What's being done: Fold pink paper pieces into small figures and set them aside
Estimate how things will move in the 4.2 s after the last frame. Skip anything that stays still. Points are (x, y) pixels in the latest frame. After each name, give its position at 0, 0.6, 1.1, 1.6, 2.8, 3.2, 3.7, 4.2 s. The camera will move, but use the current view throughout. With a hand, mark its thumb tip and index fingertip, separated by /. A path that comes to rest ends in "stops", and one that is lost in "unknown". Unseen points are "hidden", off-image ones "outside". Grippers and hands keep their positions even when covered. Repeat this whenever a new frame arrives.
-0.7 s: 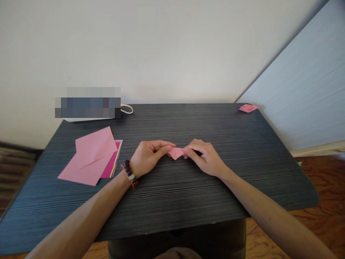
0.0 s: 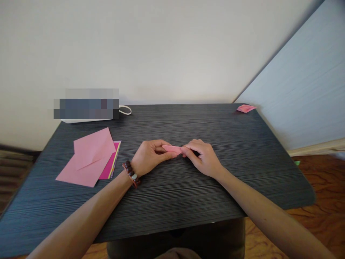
left hand: (177, 155)/(175, 151) (171, 141)/(172, 142) (170, 139)/(173, 142) (173, 143)/(177, 140) (176, 149)/(180, 142) (174, 149)/(176, 142) (174, 150)/(176, 141) (174, 150)/(176, 146)
right hand: (184, 150)/(184, 157) (182, 151)/(182, 154) (182, 150)/(179, 149) (178, 150)/(178, 153) (178, 149)/(179, 150) (178, 150)/(178, 150) (179, 150)/(181, 151) (181, 151)/(182, 153)

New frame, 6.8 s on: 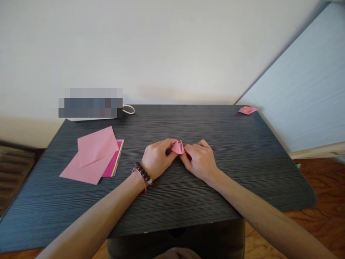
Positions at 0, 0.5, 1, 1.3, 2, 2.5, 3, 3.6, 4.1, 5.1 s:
left hand: (178, 149)/(179, 144) (180, 150)/(183, 146) (179, 152)/(179, 148) (180, 148)/(182, 151) (181, 152)/(180, 151) (183, 154)/(181, 153) (181, 149)/(183, 150) (181, 151)/(179, 147) (179, 145)/(179, 148) (176, 144)/(177, 145)
right hand: (182, 151)/(186, 157) (182, 150)/(187, 156) (184, 150)/(183, 148) (184, 147)/(183, 149) (183, 147)/(181, 148) (183, 147)/(183, 150) (184, 145)/(181, 147) (182, 146)/(182, 147) (182, 147)/(181, 148) (176, 155)/(179, 158)

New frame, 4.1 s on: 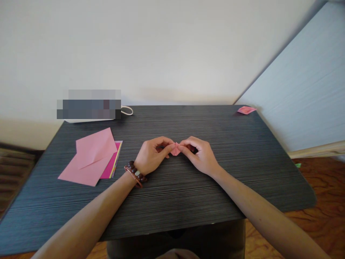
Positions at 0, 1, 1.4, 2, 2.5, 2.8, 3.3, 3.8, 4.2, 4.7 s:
small folded pink origami paper: (176, 150) (173, 150) (176, 145) (177, 147) (178, 150) (177, 150) (177, 150) (175, 146) (175, 141) (174, 139)
left hand: (176, 146)/(177, 148) (174, 145)/(175, 146) (175, 144)/(175, 143) (177, 144)/(178, 148) (177, 147)/(178, 147) (176, 147)/(177, 148) (176, 146)/(176, 147) (172, 142)/(172, 141) (164, 135)/(163, 136) (160, 133)/(159, 133)
right hand: (180, 148)/(179, 149) (174, 156)/(177, 158) (181, 147)/(179, 150) (183, 146)/(179, 147) (182, 148)/(180, 149) (183, 148)/(180, 149) (185, 145)/(183, 148) (187, 144)/(184, 146) (190, 143)/(188, 143) (191, 141)/(190, 140)

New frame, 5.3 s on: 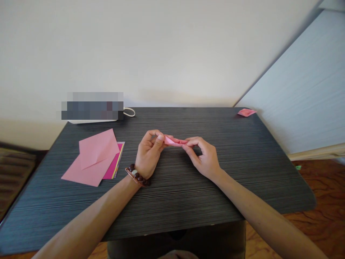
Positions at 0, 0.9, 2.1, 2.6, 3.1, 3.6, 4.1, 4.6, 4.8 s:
small folded pink origami paper: (175, 142) (176, 146) (176, 148) (175, 152) stops
left hand: (163, 136)/(162, 136) (176, 149)/(174, 143) (174, 145)/(171, 150) (171, 148)/(169, 151) (170, 150)/(169, 149) (166, 155)/(171, 157) (169, 160)/(170, 159) (175, 155)/(174, 153) (174, 156)/(175, 154)
right hand: (186, 148)/(186, 148) (184, 151)/(188, 148) (184, 151)/(186, 145) (183, 152)/(181, 151) (183, 151)/(182, 150) (185, 156)/(178, 155) (184, 157)/(178, 153) (180, 154)/(178, 152) (182, 154)/(179, 153)

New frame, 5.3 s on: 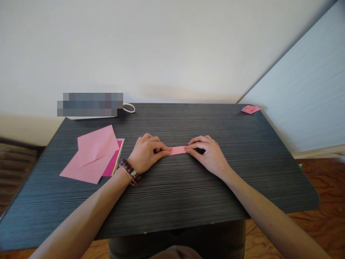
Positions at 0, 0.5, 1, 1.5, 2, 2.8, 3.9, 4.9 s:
left hand: (170, 152)/(171, 150) (170, 153)/(175, 149) (170, 161)/(177, 154) (166, 157)/(166, 158) (166, 155)/(165, 158) (166, 155)/(168, 152) (168, 155)/(170, 154) (170, 149)/(170, 142)
right hand: (188, 149)/(186, 150) (187, 151)/(184, 151) (191, 154)/(182, 154) (194, 150)/(188, 154) (193, 152)/(184, 152) (196, 148)/(188, 145) (187, 153)/(179, 146) (184, 149)/(182, 145)

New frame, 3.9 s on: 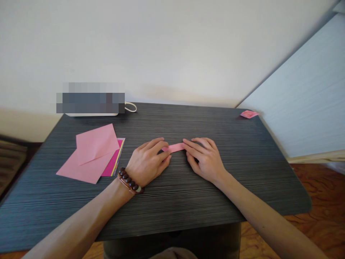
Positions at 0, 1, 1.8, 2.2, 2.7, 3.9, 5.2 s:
left hand: (170, 156)/(171, 155) (171, 150)/(172, 143) (172, 150)/(176, 147) (176, 151)/(178, 150) (177, 152)/(178, 151) (177, 152)/(178, 151) (175, 154)/(180, 150)

